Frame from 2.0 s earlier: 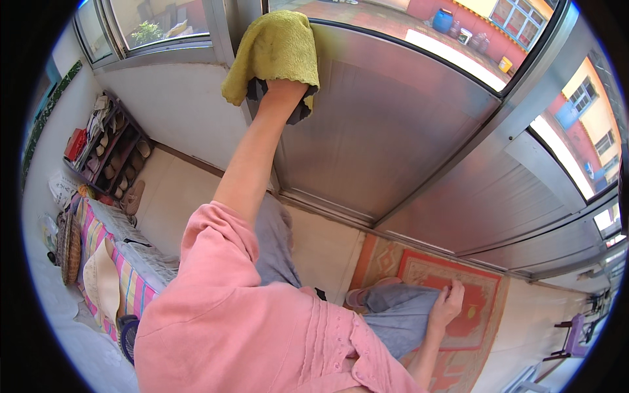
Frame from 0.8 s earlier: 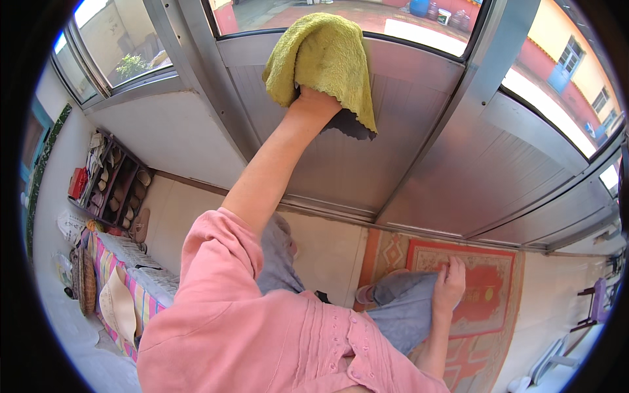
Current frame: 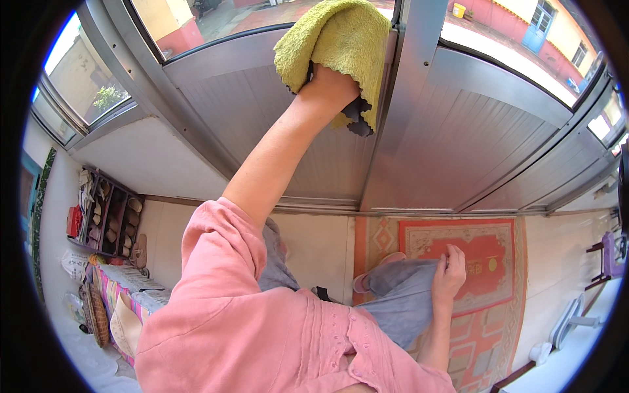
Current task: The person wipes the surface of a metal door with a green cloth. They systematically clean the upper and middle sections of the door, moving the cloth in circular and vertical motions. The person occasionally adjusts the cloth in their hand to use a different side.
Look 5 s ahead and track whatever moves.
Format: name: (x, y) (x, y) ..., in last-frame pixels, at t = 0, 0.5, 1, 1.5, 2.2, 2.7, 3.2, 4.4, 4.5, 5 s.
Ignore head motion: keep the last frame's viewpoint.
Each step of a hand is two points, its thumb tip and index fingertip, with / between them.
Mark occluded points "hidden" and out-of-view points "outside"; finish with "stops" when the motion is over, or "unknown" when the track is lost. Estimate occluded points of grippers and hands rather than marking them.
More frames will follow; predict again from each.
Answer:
green cleaning cloth: (336, 47) (322, 52) (210, 77) (204, 108) (244, 81) (261, 76) (354, 64) (384, 63) (385, 33) (368, 145)
left hand: (380, 56)/(379, 25) (354, 47)/(349, 18) (233, 66)/(217, 43) (224, 96)/(205, 81) (261, 74)/(240, 53) (297, 69)/(281, 44) (400, 75)/(391, 43) (406, 67)/(401, 47) (408, 56)/(402, 45) (380, 167)/(381, 159)
right hand: (447, 256)/(451, 244) (449, 259)/(453, 248) (453, 257)/(456, 248) (449, 252)/(452, 243) (447, 254)/(450, 244) (444, 253)/(447, 242) (445, 254)/(448, 243) (446, 252)/(450, 242) (448, 252)/(451, 243) (455, 293)/(459, 286)

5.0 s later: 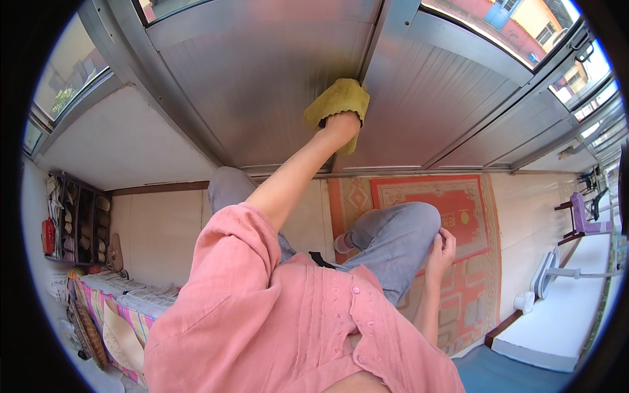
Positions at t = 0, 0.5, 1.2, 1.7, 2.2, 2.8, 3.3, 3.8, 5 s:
green cleaning cloth: (340, 102) (357, 65) (327, 31) (154, 52) (201, 115) (247, 144) (280, 161) (291, 167) (310, 144)
left hand: (354, 122)/(354, 115) (376, 92)/(372, 79) (331, 28)/(325, 14) (165, 39)/(158, 31) (181, 101)/(193, 89) (211, 132)/(226, 120) (225, 171)/(241, 168) (280, 163)/(276, 155) (297, 151)/(304, 130)
right hand: (438, 237)/(441, 230) (408, 292)/(409, 293) (413, 287)/(412, 288) (411, 265)/(410, 267) (367, 243)/(366, 242) (299, 142)/(294, 134) (343, 120)/(339, 120) (285, 224)/(278, 208) (316, 154)/(326, 125)

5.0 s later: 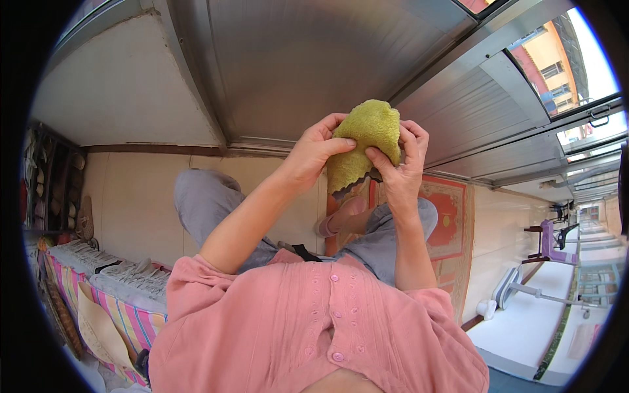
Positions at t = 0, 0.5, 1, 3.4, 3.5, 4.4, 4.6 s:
green cleaning cloth: (368, 138) (527, 34) (491, 34) outside outside (226, 19) (238, 75)
right hand: (371, 149)/(390, 122) (522, 44)/(542, 24) (479, 45)/(472, 34) outside outside (214, 34)/(199, 27) (226, 92)/(214, 86)

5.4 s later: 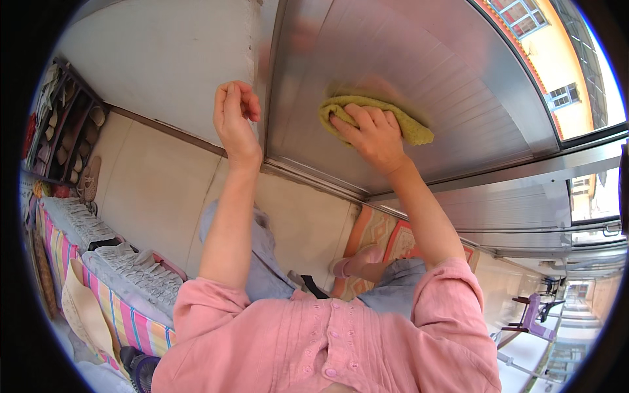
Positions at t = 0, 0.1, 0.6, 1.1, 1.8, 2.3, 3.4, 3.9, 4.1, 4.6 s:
green cleaning cloth: (371, 114) (372, 144) (447, 137) (486, 155) (438, 181) (476, 185) (405, 198) (483, 182) (518, 179) (384, 208)
left hand: (233, 86)/(247, 89) (238, 83)/(253, 88) (255, 81)/(273, 93) (298, 87)/(305, 95) (322, 100)/(311, 88) (323, 99)/(307, 87) (325, 98)/(304, 86) (324, 95)/(307, 84) (324, 97)/(307, 84) (314, 102)/(302, 84)
right hand: (356, 133)/(339, 120) (359, 159)/(343, 149) (436, 144)/(432, 131) (475, 163)/(473, 152) (424, 199)/(421, 195) (474, 196)/(474, 178) (392, 203)/(391, 197) (481, 191)/(479, 177) (508, 185)/(515, 173) (389, 214)/(396, 200)

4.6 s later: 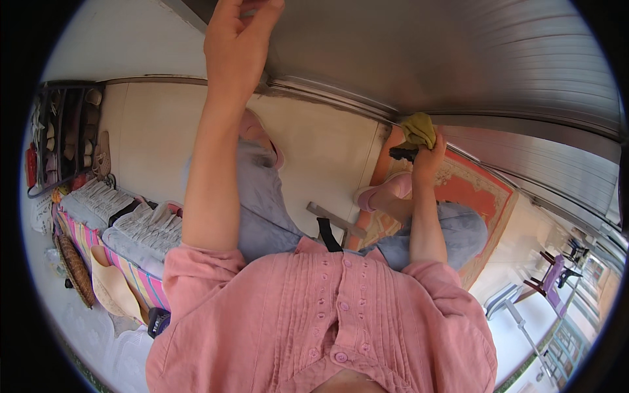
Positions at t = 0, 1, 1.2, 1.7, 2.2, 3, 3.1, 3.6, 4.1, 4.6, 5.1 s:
green cleaning cloth: (417, 134) (299, 77) (296, 48) (448, 115) hidden hidden hidden (599, 83) (532, 83) (611, 109) hidden
left hand: (278, 5)/outside (227, 16)/(238, 5) (207, 12)/(223, 0) (346, 89)/(349, 61) unknown
right hand: (422, 142)/(431, 125) (305, 71)/(301, 66) (323, 54)/(315, 47) (428, 140)/(441, 84) (486, 213)/(497, 196) (475, 223)/(481, 216) (475, 223)/(480, 216) (473, 226)/(478, 220) (475, 230)/(479, 225) (473, 229)/(478, 223) (478, 233)/(482, 227)

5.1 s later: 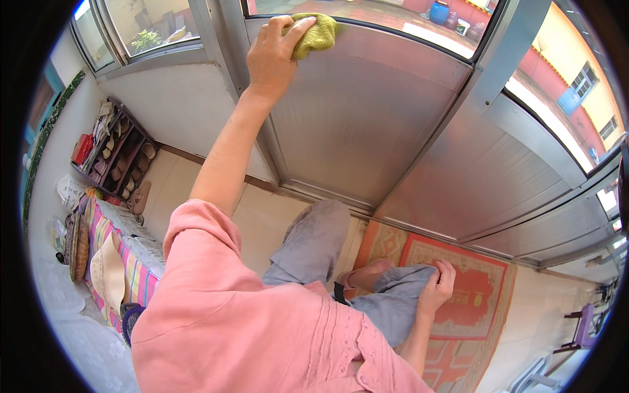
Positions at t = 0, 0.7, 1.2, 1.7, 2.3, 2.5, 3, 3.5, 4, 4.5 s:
green cleaning cloth: (311, 35) (422, 64) (411, 130) (431, 151) (473, 112) (424, 156) (410, 189) (423, 232) (433, 241) (541, 151)
left hand: (291, 45)/(311, 22) (407, 76)/(425, 51) (410, 134)/(416, 111) (419, 151)/(446, 145) (458, 113)/(491, 108) (424, 163)/(451, 164) (404, 176)/(410, 170) (407, 202)/(417, 184) (437, 197)/(456, 174) (522, 45)/outside
right hand: (438, 270)/(439, 263) (432, 263)/(433, 256) (438, 270)/(439, 264) (437, 272)/(438, 265) (436, 270)/(438, 264) (436, 270)/(439, 265) (435, 246)/(435, 238) (426, 253)/(440, 240) (436, 247)/(444, 227) (526, 147)/(542, 143)

